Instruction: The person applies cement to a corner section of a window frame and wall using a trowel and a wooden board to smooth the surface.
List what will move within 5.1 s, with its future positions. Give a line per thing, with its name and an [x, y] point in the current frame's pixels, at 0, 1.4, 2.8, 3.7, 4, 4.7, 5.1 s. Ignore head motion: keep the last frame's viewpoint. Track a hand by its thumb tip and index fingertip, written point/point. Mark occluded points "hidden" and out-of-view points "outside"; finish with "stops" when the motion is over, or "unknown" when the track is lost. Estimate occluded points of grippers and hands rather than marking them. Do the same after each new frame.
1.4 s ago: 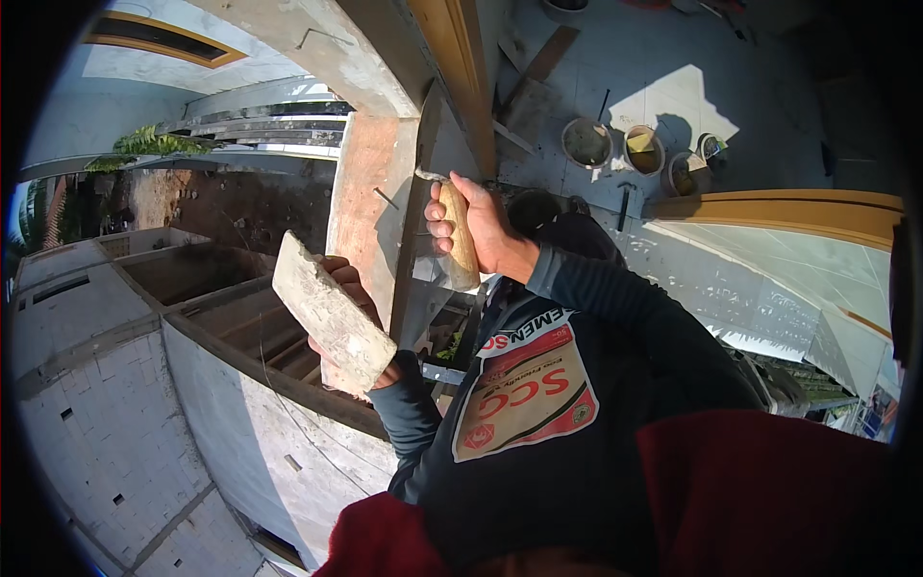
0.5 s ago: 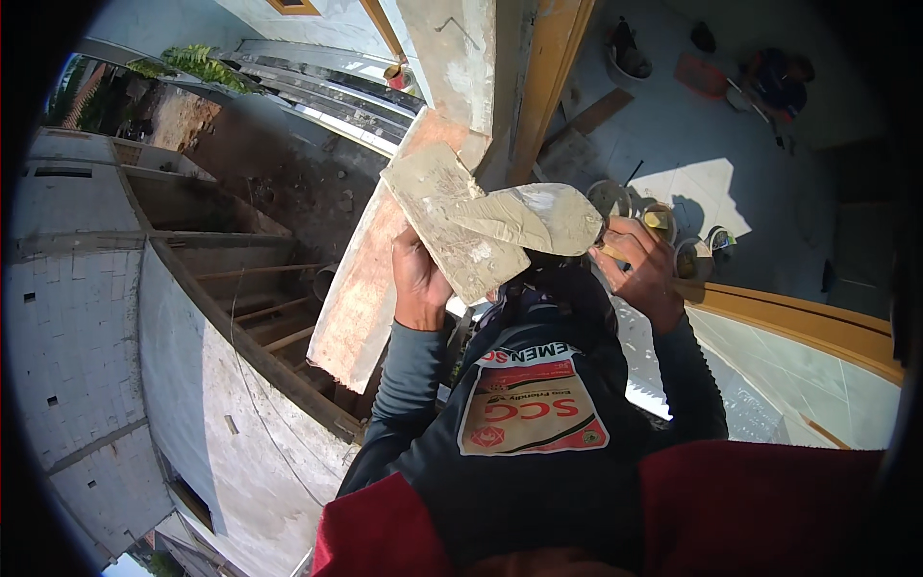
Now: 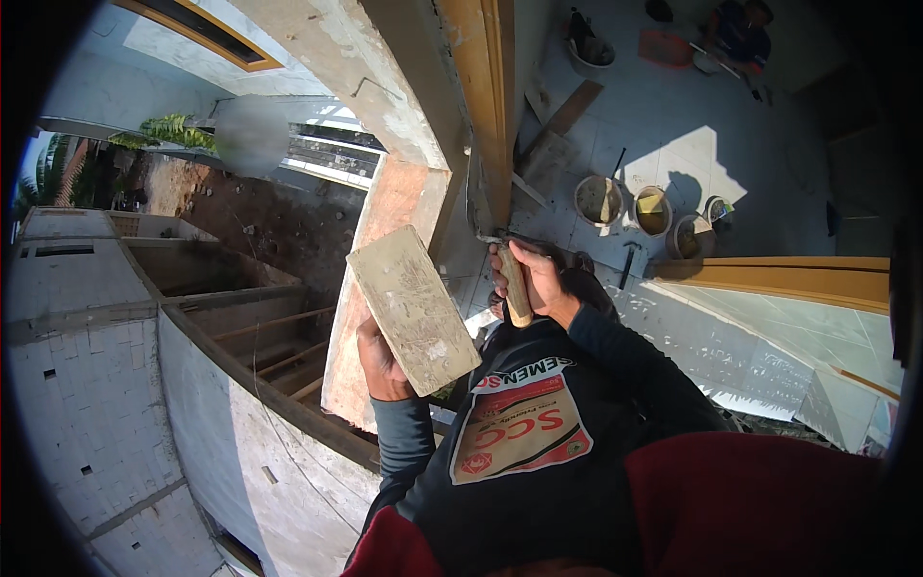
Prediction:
pointed steel trowel with wooden handle: [480, 231] [447, 214] [559, 248] [608, 200] [597, 121] [465, 38] [388, 66]
rectangular wooden plastering float: [412, 309] [355, 337] [384, 280] [510, 224] [478, 265] [346, 294] [351, 298]
left hand: [377, 312]/[392, 278] [331, 347]/[339, 318] [355, 283]/[384, 229] [477, 235]/[490, 192] [435, 271]/[452, 216] [332, 307]/[330, 273] [335, 310]/[337, 277]
right hand: [515, 242]/[495, 251] [475, 221]/[459, 236] [587, 274]/[585, 283] [667, 221]/[671, 208] [620, 164]/[642, 155] [490, 129]/[459, 120] [427, 125]/[401, 136]

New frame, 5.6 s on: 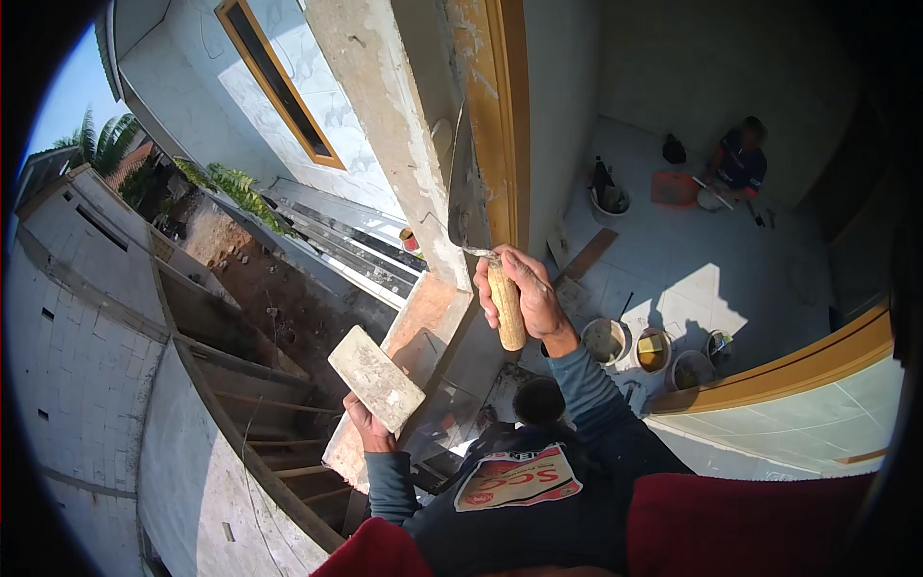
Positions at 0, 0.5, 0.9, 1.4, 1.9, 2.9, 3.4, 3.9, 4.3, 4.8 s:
pointed steel trowel with wooden handle: [460, 235] [464, 220] [459, 216] [456, 200] [470, 222] [483, 313] [453, 298] [456, 281] [467, 293] [443, 328]
rectangular wooden plastering float: [376, 379] [378, 382] [378, 383] [380, 384] [382, 387] [369, 406] [371, 403] [374, 404] [381, 400] [382, 400]
left hand: [361, 385]/[371, 359] [361, 391]/[369, 368] [362, 392]/[368, 369] [366, 395]/[370, 369] [364, 395]/[372, 373] [354, 411]/[365, 383] [353, 406]/[367, 376] [362, 413]/[367, 376] stops
right hand: [509, 252]/[483, 269] [512, 231]/[491, 251] [519, 228]/[492, 250] [513, 213]/[486, 240] [518, 229]/[495, 253] [521, 332]/[504, 339] [489, 312]/[474, 329] [495, 292]/[478, 305] [504, 306]/[486, 318] [483, 337]/[468, 349]

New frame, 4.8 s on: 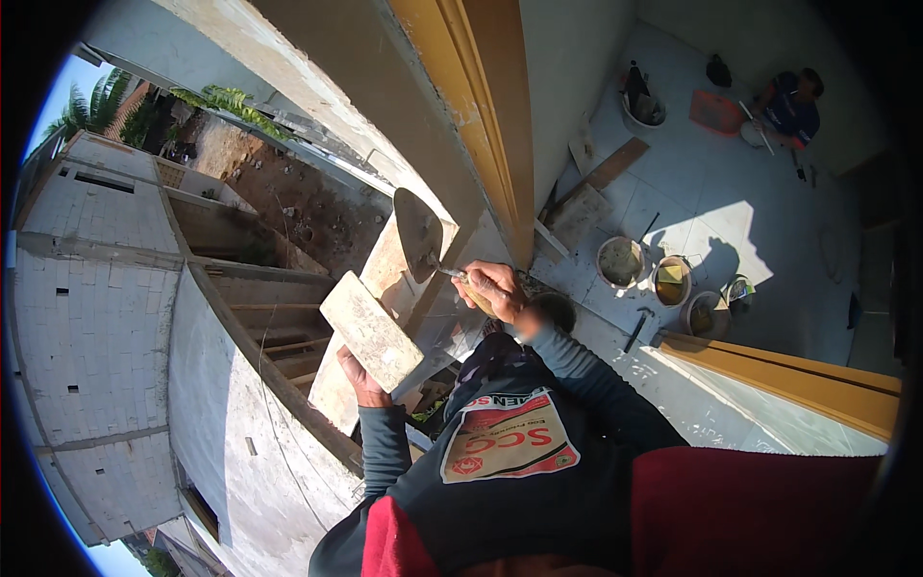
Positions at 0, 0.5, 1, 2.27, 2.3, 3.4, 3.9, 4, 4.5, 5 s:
pointed steel trowel with wooden handle: [431, 260] [447, 197] [455, 236] [465, 236] [466, 236] [479, 288] [451, 266] [447, 263] [402, 276] [510, 317]
rectangular wooden plastering float: [371, 332] [378, 332] [370, 341] [362, 345] [362, 346] [364, 344] [364, 352] [364, 354] [366, 343] [389, 324]
left hand: [352, 341]/[363, 303] [359, 342]/[370, 302] [353, 348]/[362, 309] [351, 355]/[359, 311] [351, 355]/[359, 311] [351, 353]/[361, 309] [351, 358]/[357, 319] [352, 359]/[358, 320] [348, 345]/[362, 315] [372, 329]/[386, 293]
right hand: [474, 273]/[459, 283] [483, 223]/[461, 230] [480, 257]/[464, 269] [490, 257]/[475, 269] [490, 257]/[476, 270] [503, 294]/[491, 310] [473, 275]/[453, 290] [467, 271]/[446, 287] [452, 299]/[427, 320] [550, 315]/[559, 327]

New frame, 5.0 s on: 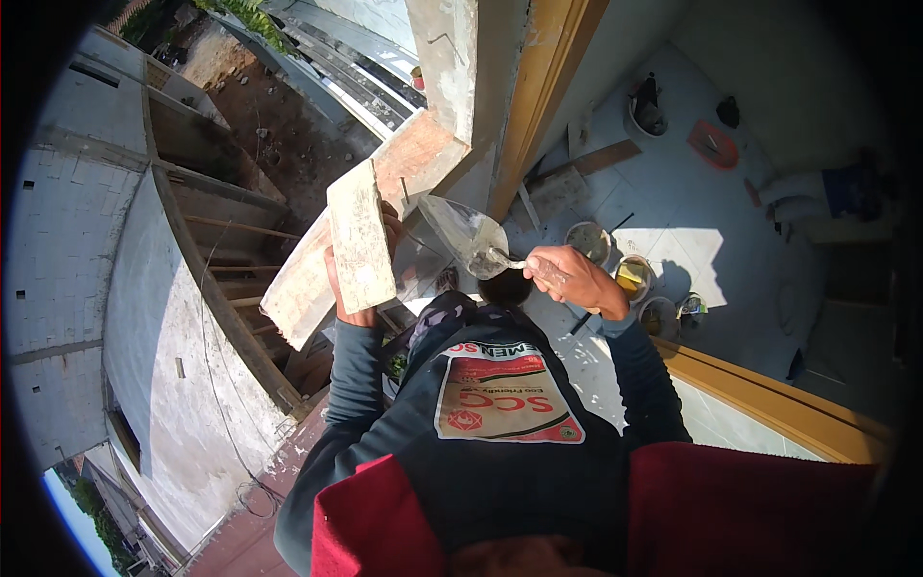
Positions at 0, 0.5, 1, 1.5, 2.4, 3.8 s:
pointed steel trowel with wooden handle: [490, 255] [548, 179] [538, 195] [564, 239] [469, 213] [447, 185]
rectangular wooden plastering float: [361, 237] [350, 244] [381, 234] [432, 197] [350, 246] [301, 255]
left hand: [342, 238]/[365, 203] [324, 250]/[344, 214] [352, 237]/[373, 209] [406, 197]/[430, 176] [322, 244]/[352, 210] [278, 268]/[303, 217]
right hand: [532, 261]/[536, 277] [544, 223]/[562, 211] [538, 247]/[553, 236] [560, 279]/[575, 265] [497, 236]/[477, 241] [463, 203]/[438, 208]

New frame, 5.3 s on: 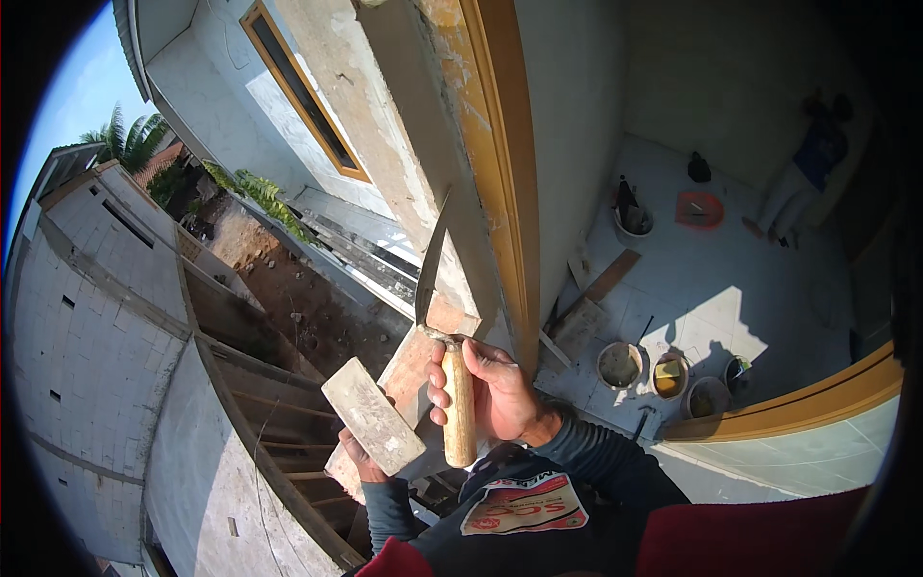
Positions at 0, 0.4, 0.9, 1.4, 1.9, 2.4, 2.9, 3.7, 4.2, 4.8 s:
pointed steel trowel with wooden handle: [425, 317] [481, 214] [425, 205] [483, 200] [467, 248] [507, 401] [559, 370] [568, 327] [475, 370] [471, 394]
rectangular wooden plastering float: [374, 415] [384, 412] [384, 411] [396, 405] [391, 415] [432, 403] [391, 444] [492, 421] [392, 430] [360, 431]
left hand: [352, 420]/[368, 389] [364, 422]/[377, 386] [363, 419]/[375, 387] [369, 412]/[387, 376] [363, 424]/[382, 379] [407, 396]/[425, 372] [368, 453]/[383, 404] [464, 420]/[472, 388] [364, 435]/[380, 409] [342, 437]/[352, 398]
right hand: [475, 339]/[442, 355] [543, 233]/[510, 251] [487, 218]/[465, 243] [533, 212]/[507, 233] [515, 254]/[496, 273] [559, 393]/[565, 412] [585, 395]/[581, 399] [574, 371]/[575, 363] [497, 382]/[480, 391] [499, 404]/[477, 416]

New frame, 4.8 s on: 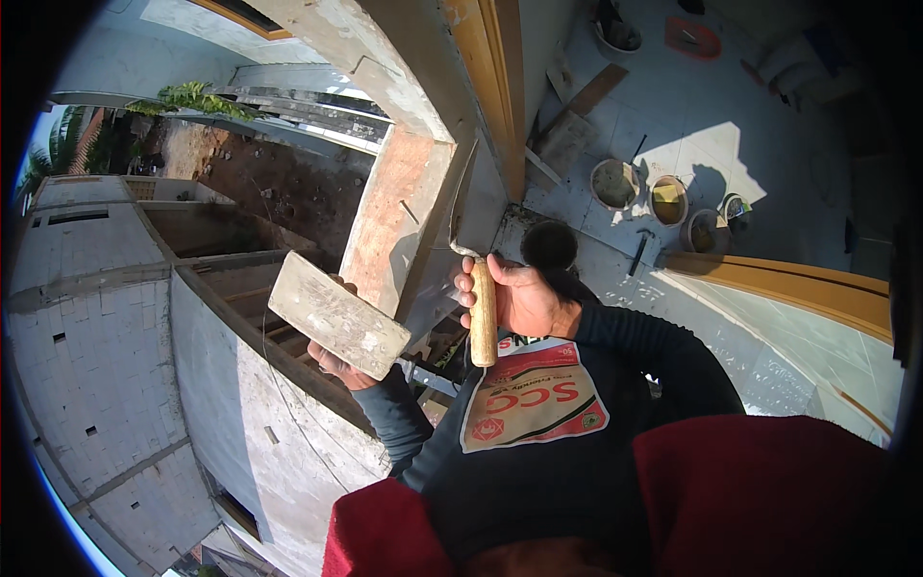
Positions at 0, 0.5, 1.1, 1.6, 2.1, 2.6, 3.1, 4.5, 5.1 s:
pointed steel trowel with wooden handle: [456, 241] [421, 194] [455, 198] [393, 189] [444, 163] [377, 4] outside [353, 67] [552, 241]
rectangular wooden plastering float: [339, 316] [339, 315] [341, 319] [344, 314] [368, 289] [379, 281] [372, 276] [381, 264] [403, 209]
left hand: [321, 332]/[321, 279] [323, 332]/[321, 280] [326, 337]/[327, 281] [325, 335]/[326, 281] [345, 303]/[348, 269] [358, 294]/[356, 263] [349, 290]/[351, 262] [358, 279]/[360, 246] [370, 208]/[392, 170]
right hand: [492, 249]/[467, 267] [461, 211]/[433, 230] [490, 204]/[469, 221] [458, 206]/[420, 235] [501, 188]/[472, 195] outside/[436, 39] outside/[459, 24] [467, 45]/[442, 98] [606, 244]/[603, 265]

